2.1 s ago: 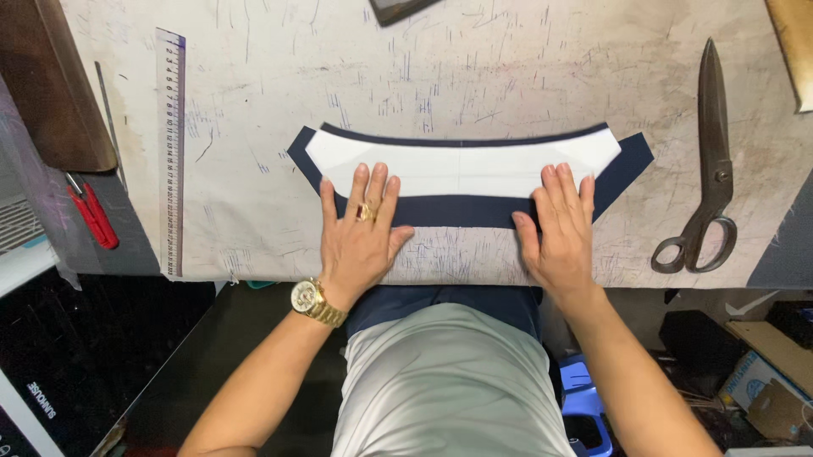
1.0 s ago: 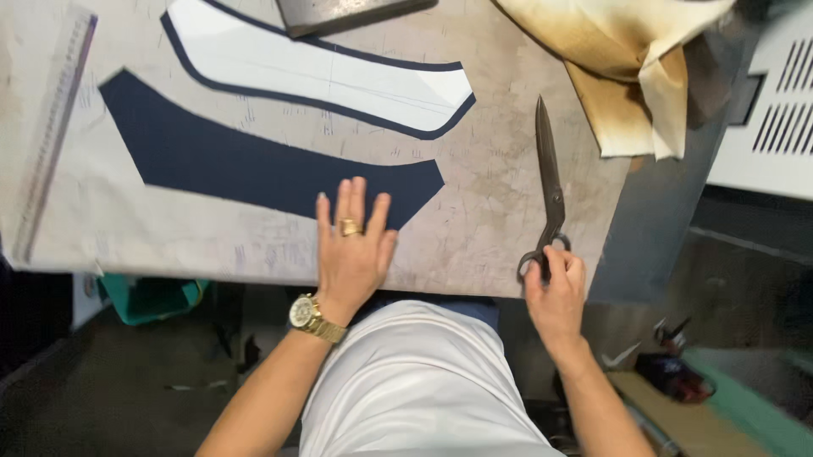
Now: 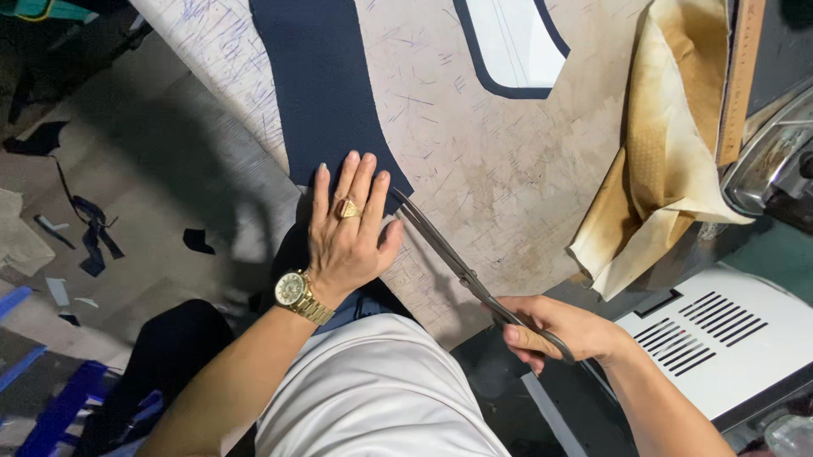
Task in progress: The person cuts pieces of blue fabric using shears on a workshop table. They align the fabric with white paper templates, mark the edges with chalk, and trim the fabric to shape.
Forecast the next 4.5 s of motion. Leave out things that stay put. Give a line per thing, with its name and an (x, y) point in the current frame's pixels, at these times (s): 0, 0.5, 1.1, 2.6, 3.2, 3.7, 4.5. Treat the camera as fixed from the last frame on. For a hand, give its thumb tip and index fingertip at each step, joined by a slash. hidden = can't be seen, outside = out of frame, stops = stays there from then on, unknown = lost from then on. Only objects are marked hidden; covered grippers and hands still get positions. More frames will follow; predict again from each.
navy fabric collar piece with white backing: (318, 70) (323, 90) (326, 99) stops
large metal tailor's shears: (467, 278) (483, 263) (472, 262) (464, 258) (467, 262) (463, 264) (453, 259)
left hand: (398, 213)/(385, 173) (391, 203)/(403, 196) stops
right hand: (504, 336)/(483, 332) (501, 322)/(488, 301) (480, 327)/(478, 304) (464, 328)/(465, 304) (466, 331)/(469, 305) (459, 333)/(464, 309) (447, 329)/(451, 303)

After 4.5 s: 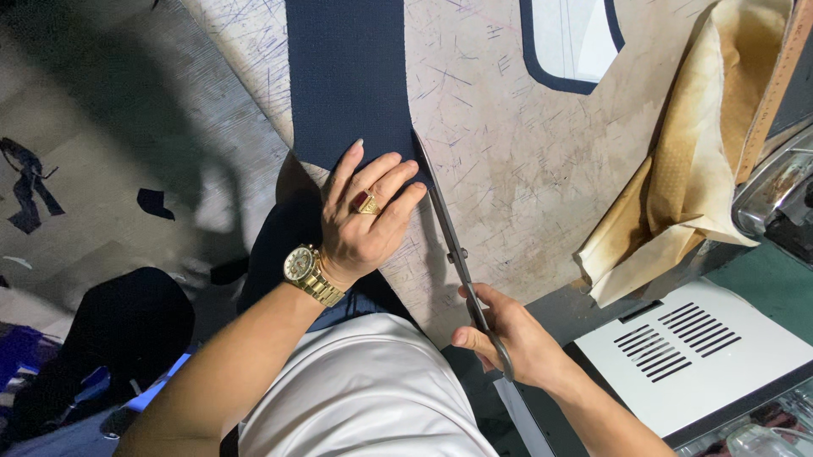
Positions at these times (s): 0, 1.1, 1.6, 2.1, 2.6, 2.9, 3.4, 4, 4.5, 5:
navy fabric collar piece with white backing: (347, 57) (342, 44) outside (330, 35) (334, 39) (330, 48) (327, 59) (330, 57) (326, 44) (324, 42)
large metal tailor's shears: (457, 256) (441, 250) (466, 230) (417, 165) (385, 69) (364, 33) (342, 29) (334, 28) outside outside
left hand: (407, 195)/(420, 186) (404, 192)/(421, 187) (370, 184)/(362, 122) outside outside outside outside outside outside outside
right hand: (452, 335)/(452, 302) (434, 329)/(437, 310) (454, 303)/(447, 290) (400, 241)/(389, 236) (349, 130)/(340, 146) (320, 76)/(309, 119) (275, 57)/(285, 104) (264, 57)/(276, 105) outside/(269, 74) outside/(254, 54)

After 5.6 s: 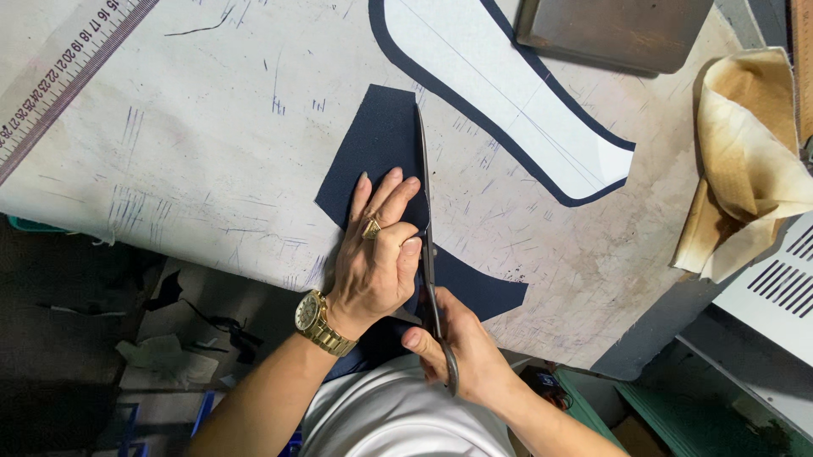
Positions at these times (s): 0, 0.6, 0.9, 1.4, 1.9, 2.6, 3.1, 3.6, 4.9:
navy fabric collar piece with white backing: (420, 248) (420, 245) (394, 218) (328, 222) (315, 226) (315, 226) (315, 226) (322, 238) (372, 244)
large metal tailor's shears: (428, 254) (427, 255) (470, 276) (584, 317) (509, 321) outside (591, 367) (673, 300) (639, 266)
red hand brush: hidden hidden hidden outside outside outside (317, 25) outside hidden
left hand: (408, 242)/(415, 233) (410, 244)/(415, 232) (402, 233)/(381, 181) (210, 141)/(214, 116) outside outside/(474, 440) (236, 120)/(220, 58) (214, 103)/(232, 59) (386, 285)/(392, 274)
right hand: (406, 336)/(414, 321) (406, 337)/(409, 318) (474, 362)/(439, 308) (510, 346)/(525, 316) (429, 308)/(466, 305) outside (534, 362)/(552, 358) (429, 309)/(463, 287) (612, 320)/(627, 303)

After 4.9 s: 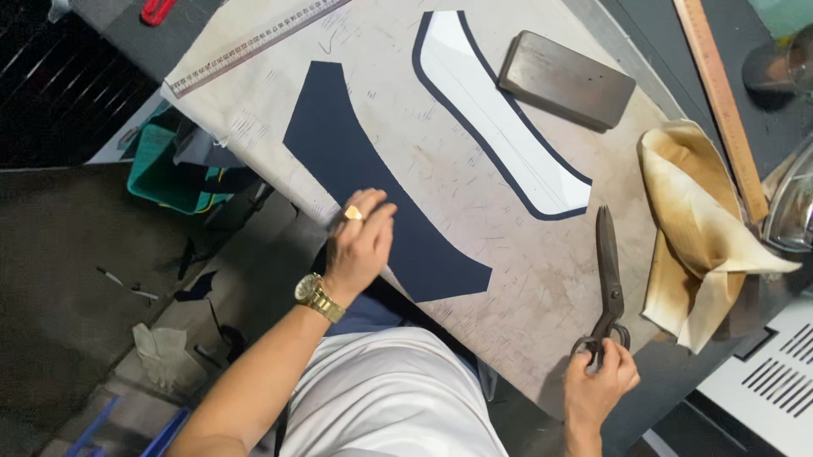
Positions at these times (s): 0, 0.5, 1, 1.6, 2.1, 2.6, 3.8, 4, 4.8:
navy fabric collar piece with white backing: (387, 209) (386, 202) (366, 174) (359, 171) (357, 168) (355, 164) (359, 172) (368, 189) (356, 192)
large metal tailor's shears: (611, 294) (584, 297) (423, 217) (412, 215) (412, 217) (405, 208) (400, 209) (466, 222) (599, 303)
left hand: (388, 215)/(394, 207) (379, 187)/(375, 179) (388, 180)/(379, 184) (382, 184)/(377, 187) (381, 183)/(377, 187) (375, 184)/(374, 186) (357, 185)/(364, 176) (357, 179)/(331, 136) (271, 101)/(269, 75)
right hand: (589, 355)/(604, 341) (564, 334)/(565, 355) (430, 265)/(444, 278) (412, 261)/(423, 266) (408, 262)/(422, 267) (401, 253)/(413, 260) (399, 262)/(403, 265) (448, 272)/(448, 259) (553, 341)/(574, 338)

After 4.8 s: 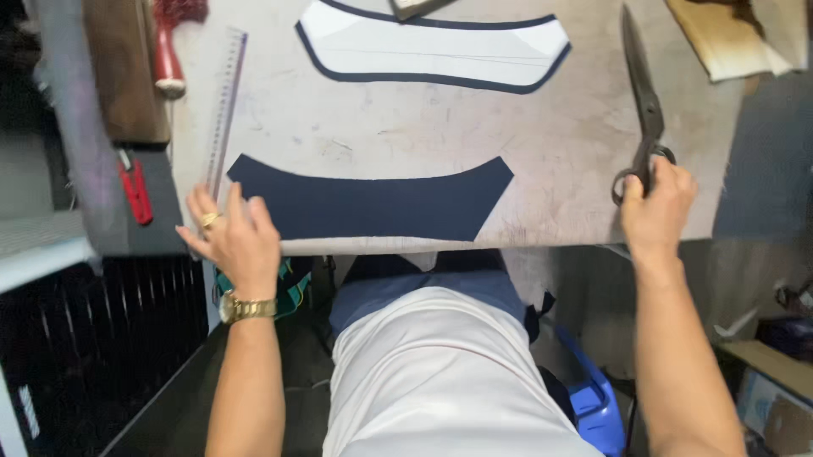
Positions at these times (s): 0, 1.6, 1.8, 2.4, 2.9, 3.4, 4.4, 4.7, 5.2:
navy fabric collar piece with white backing: (368, 207) hidden hidden (335, 228) (393, 174) (435, 162) (443, 160) (442, 166) (476, 173)
red hand brush: (171, 25) (379, 138) (453, 323) outside outside outside hidden hidden hidden
left hand: (255, 201)/(238, 184) (328, 228)/(339, 199) (387, 301)/(406, 283) (254, 255)/(313, 174) (296, 173)/(287, 164) (427, 158)/(424, 152) (419, 176)/(411, 151) (418, 180)/(409, 157) (458, 193)/(467, 168)

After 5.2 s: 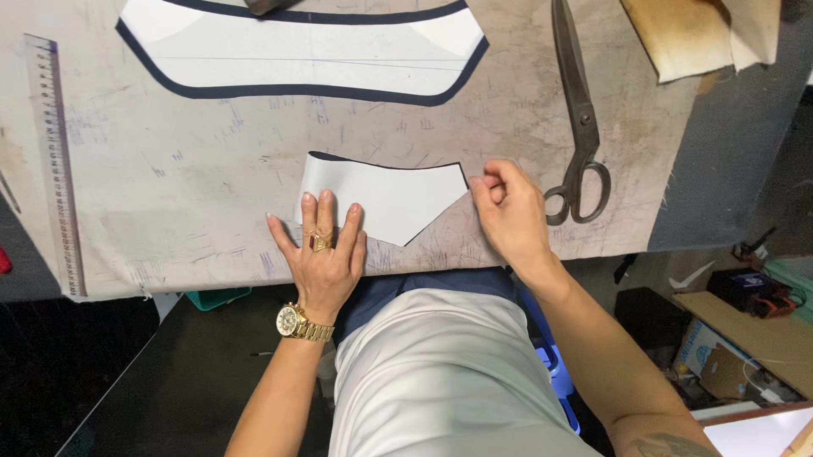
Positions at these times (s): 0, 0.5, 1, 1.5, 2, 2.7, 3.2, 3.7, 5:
navy fabric collar piece with white backing: (384, 199) (381, 199) (383, 198) (381, 197) (382, 202) (380, 200) (365, 197) (367, 200) (366, 206)
large metal tailor's shears: (583, 122) (583, 122) (583, 122) (583, 122) (583, 122) (583, 123) (585, 134) (604, 125) (576, 112)
left hand: (359, 229)/(362, 205) (373, 230)/(377, 204) (376, 232)/(378, 206) (379, 233)/(380, 206) (378, 232)/(377, 206) (367, 236)/(369, 219) (414, 231)/(409, 214) (459, 203)/(439, 192) (441, 212)/(427, 202)
right hand: (471, 183)/(483, 173) (452, 191)/(472, 199) (477, 174)/(476, 190) (462, 188)/(480, 180) (458, 187)/(479, 180) (557, 188)/(564, 178) (588, 214)/(600, 189) (660, 171)/(643, 157) (619, 162)/(611, 140)

